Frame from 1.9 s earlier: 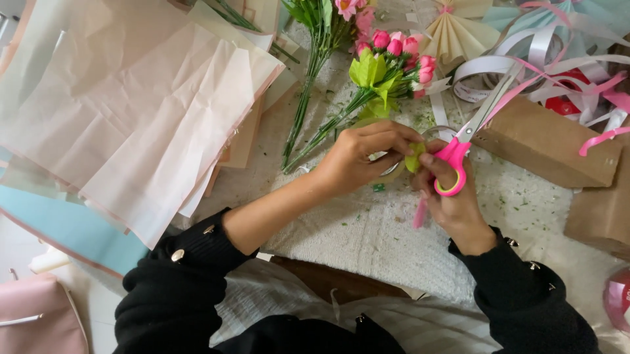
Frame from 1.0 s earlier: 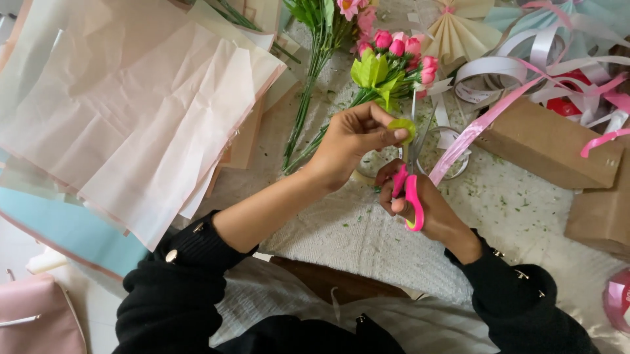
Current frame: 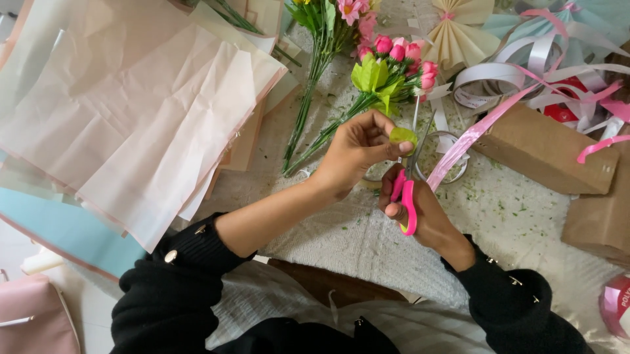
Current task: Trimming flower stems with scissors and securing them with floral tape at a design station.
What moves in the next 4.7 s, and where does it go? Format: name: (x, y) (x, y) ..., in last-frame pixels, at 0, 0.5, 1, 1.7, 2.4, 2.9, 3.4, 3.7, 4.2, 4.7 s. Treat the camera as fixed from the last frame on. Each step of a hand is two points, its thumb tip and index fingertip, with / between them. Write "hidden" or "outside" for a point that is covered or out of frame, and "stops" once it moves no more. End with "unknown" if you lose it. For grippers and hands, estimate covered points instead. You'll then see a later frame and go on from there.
left hand: (410, 148)/(397, 137) (407, 146)/(395, 136) (408, 146)/(397, 136) (407, 145)/(396, 136) (408, 145)/(394, 136) (406, 142)/(396, 134) (409, 148)/(397, 139) (408, 145)/(397, 137) (405, 138)/(394, 126) (400, 142)/(390, 123)
right hand: (383, 213)/(382, 191) (380, 209)/(388, 196) (388, 218)/(389, 198) (384, 215)/(389, 203) (387, 218)/(391, 203) (392, 220)/(391, 202) (391, 222)/(392, 202) (389, 219)/(393, 202) (384, 216)/(396, 203) (380, 217)/(397, 208)

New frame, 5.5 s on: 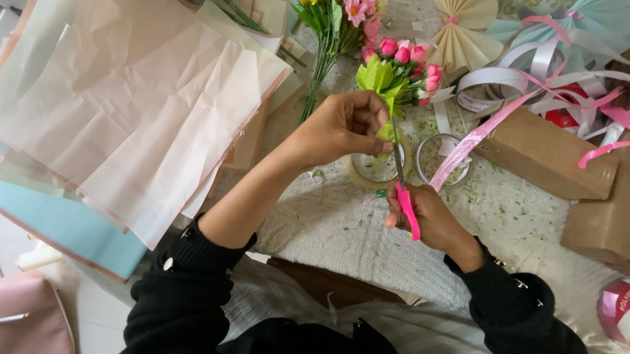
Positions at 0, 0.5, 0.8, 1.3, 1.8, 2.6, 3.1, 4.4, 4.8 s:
pink-handled scissors: (403, 185) (402, 187) (401, 186) (400, 188) (409, 191) (407, 186) (406, 185) (441, 186) (448, 176)
small green artificial leaf: (386, 136) (382, 138) (380, 139) (380, 141) (395, 149) (397, 160) (393, 158) (395, 131) (414, 171)
left hand: (389, 150)/(387, 128) (383, 152)/(382, 132) (381, 152)/(382, 133) (379, 155)/(381, 134) (397, 167)/(399, 132) (402, 175)/(403, 139) (398, 174)/(400, 138) (394, 129)/(391, 129) (413, 166)/(411, 163)
right hand: (379, 224)/(401, 215) (380, 226)/(403, 218) (382, 228)/(404, 219) (384, 229)/(403, 221) (396, 238)/(401, 215) (389, 229)/(399, 214) (387, 225)/(402, 214) (392, 192)/(400, 182) (401, 174)/(416, 165)

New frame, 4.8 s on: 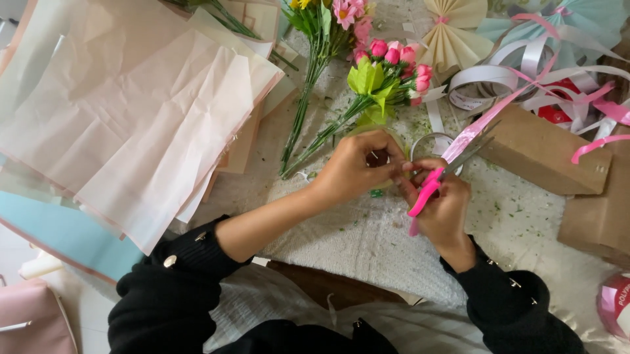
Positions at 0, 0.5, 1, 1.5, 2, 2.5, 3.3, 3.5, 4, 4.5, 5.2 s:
pink-handled scissors: (440, 175) (462, 155) (458, 157) (407, 183) (407, 181) (405, 181) (406, 183) (406, 183) (404, 182) (402, 184) (396, 186)
small green artificial leaf: (406, 171) (417, 154) (404, 152) (398, 137) (402, 145) (399, 140) (399, 142) (399, 142) (394, 138) (390, 136) (378, 135)
left hand: (404, 166)/(402, 163) (413, 170)/(408, 151) (404, 161)/(401, 155) (399, 142)/(391, 143) (406, 150)/(397, 149) (402, 147)/(396, 146) (401, 151)/(395, 149) (401, 150)/(395, 149) (396, 145)/(390, 145) (392, 145)/(387, 144) (383, 149)/(381, 147)
right hand: (394, 174)/(409, 165) (416, 165)/(417, 168) (411, 166)/(412, 170) (377, 218)/(384, 194) (381, 214)/(386, 193) (376, 212)/(388, 198) (383, 223)/(388, 202) (384, 221)/(388, 201) (378, 218)/(389, 204) (374, 218)/(391, 208) (372, 222)/(395, 214)

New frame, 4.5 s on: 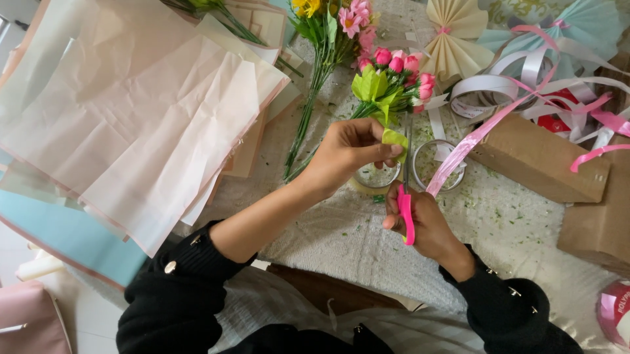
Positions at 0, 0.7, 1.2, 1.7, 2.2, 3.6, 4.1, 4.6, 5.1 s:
small green artificial leaf: (396, 143) (384, 142) (386, 144) (392, 154) (388, 155) (383, 158) (389, 129) (400, 145) (400, 147)
left hand: (398, 152)/(392, 150) (389, 155)/(386, 154) (387, 157)/(386, 156) (393, 167)/(393, 165) (392, 166)/(391, 166) (381, 166)/(380, 166) (390, 138)/(387, 133) (403, 154)/(396, 153) (405, 153)/(397, 152)

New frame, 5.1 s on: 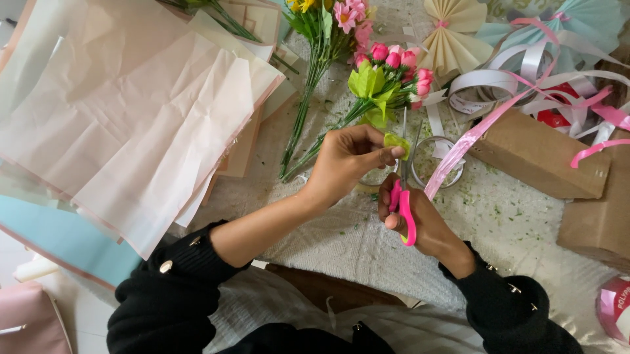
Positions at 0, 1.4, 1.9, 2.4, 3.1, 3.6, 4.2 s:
pink-handled scissors: (404, 187) (400, 187) (396, 190) (393, 194) (392, 195) (394, 193) (399, 191)
small green artificial leaf: (397, 145) (389, 136) (382, 140) (372, 146) (375, 161) (376, 159) (389, 143)
left hand: (402, 151)/(394, 150) (393, 147)/(388, 147) (383, 154)/(380, 152) (374, 157)/(370, 157) (374, 170)/(368, 169) (378, 170)/(372, 169) (382, 150)/(385, 151)
right hand: (382, 226)/(384, 205) (375, 221)/(392, 213) (374, 227)/(394, 218) (376, 233)/(393, 226) (376, 237)/(398, 227) (375, 235)/(398, 228) (384, 236)/(388, 218)

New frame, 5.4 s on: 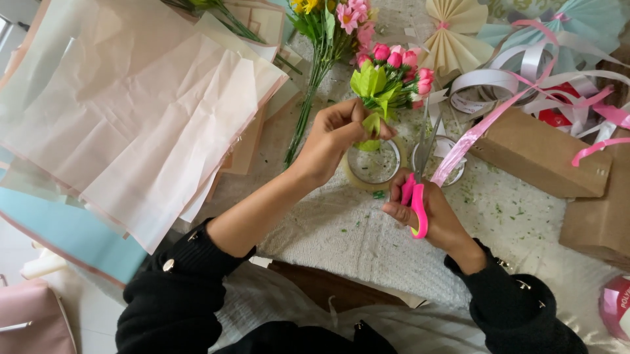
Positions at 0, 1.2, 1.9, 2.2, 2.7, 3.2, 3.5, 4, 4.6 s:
pink-handled scissors: (416, 180) (439, 169) (460, 164) (459, 162) (402, 189) stops
small green artificial leaf: (372, 125) (396, 168) (415, 166) (411, 162) (385, 118) (401, 140) stops
left hand: (369, 130)/(355, 139) (397, 155)/(405, 148) (409, 172)/(412, 150) (404, 163)/(406, 157) (378, 117)/(378, 113) (398, 144)/(394, 139) (397, 149)/(394, 142) stops
right hand: (381, 207)/(391, 201) (398, 182)/(399, 171) (414, 175)/(413, 174) (412, 172)/(414, 174) (398, 230)/(381, 216) (385, 224)/(378, 211) (387, 222)/(383, 207) (385, 222)/(385, 209) (394, 224)/(387, 208)

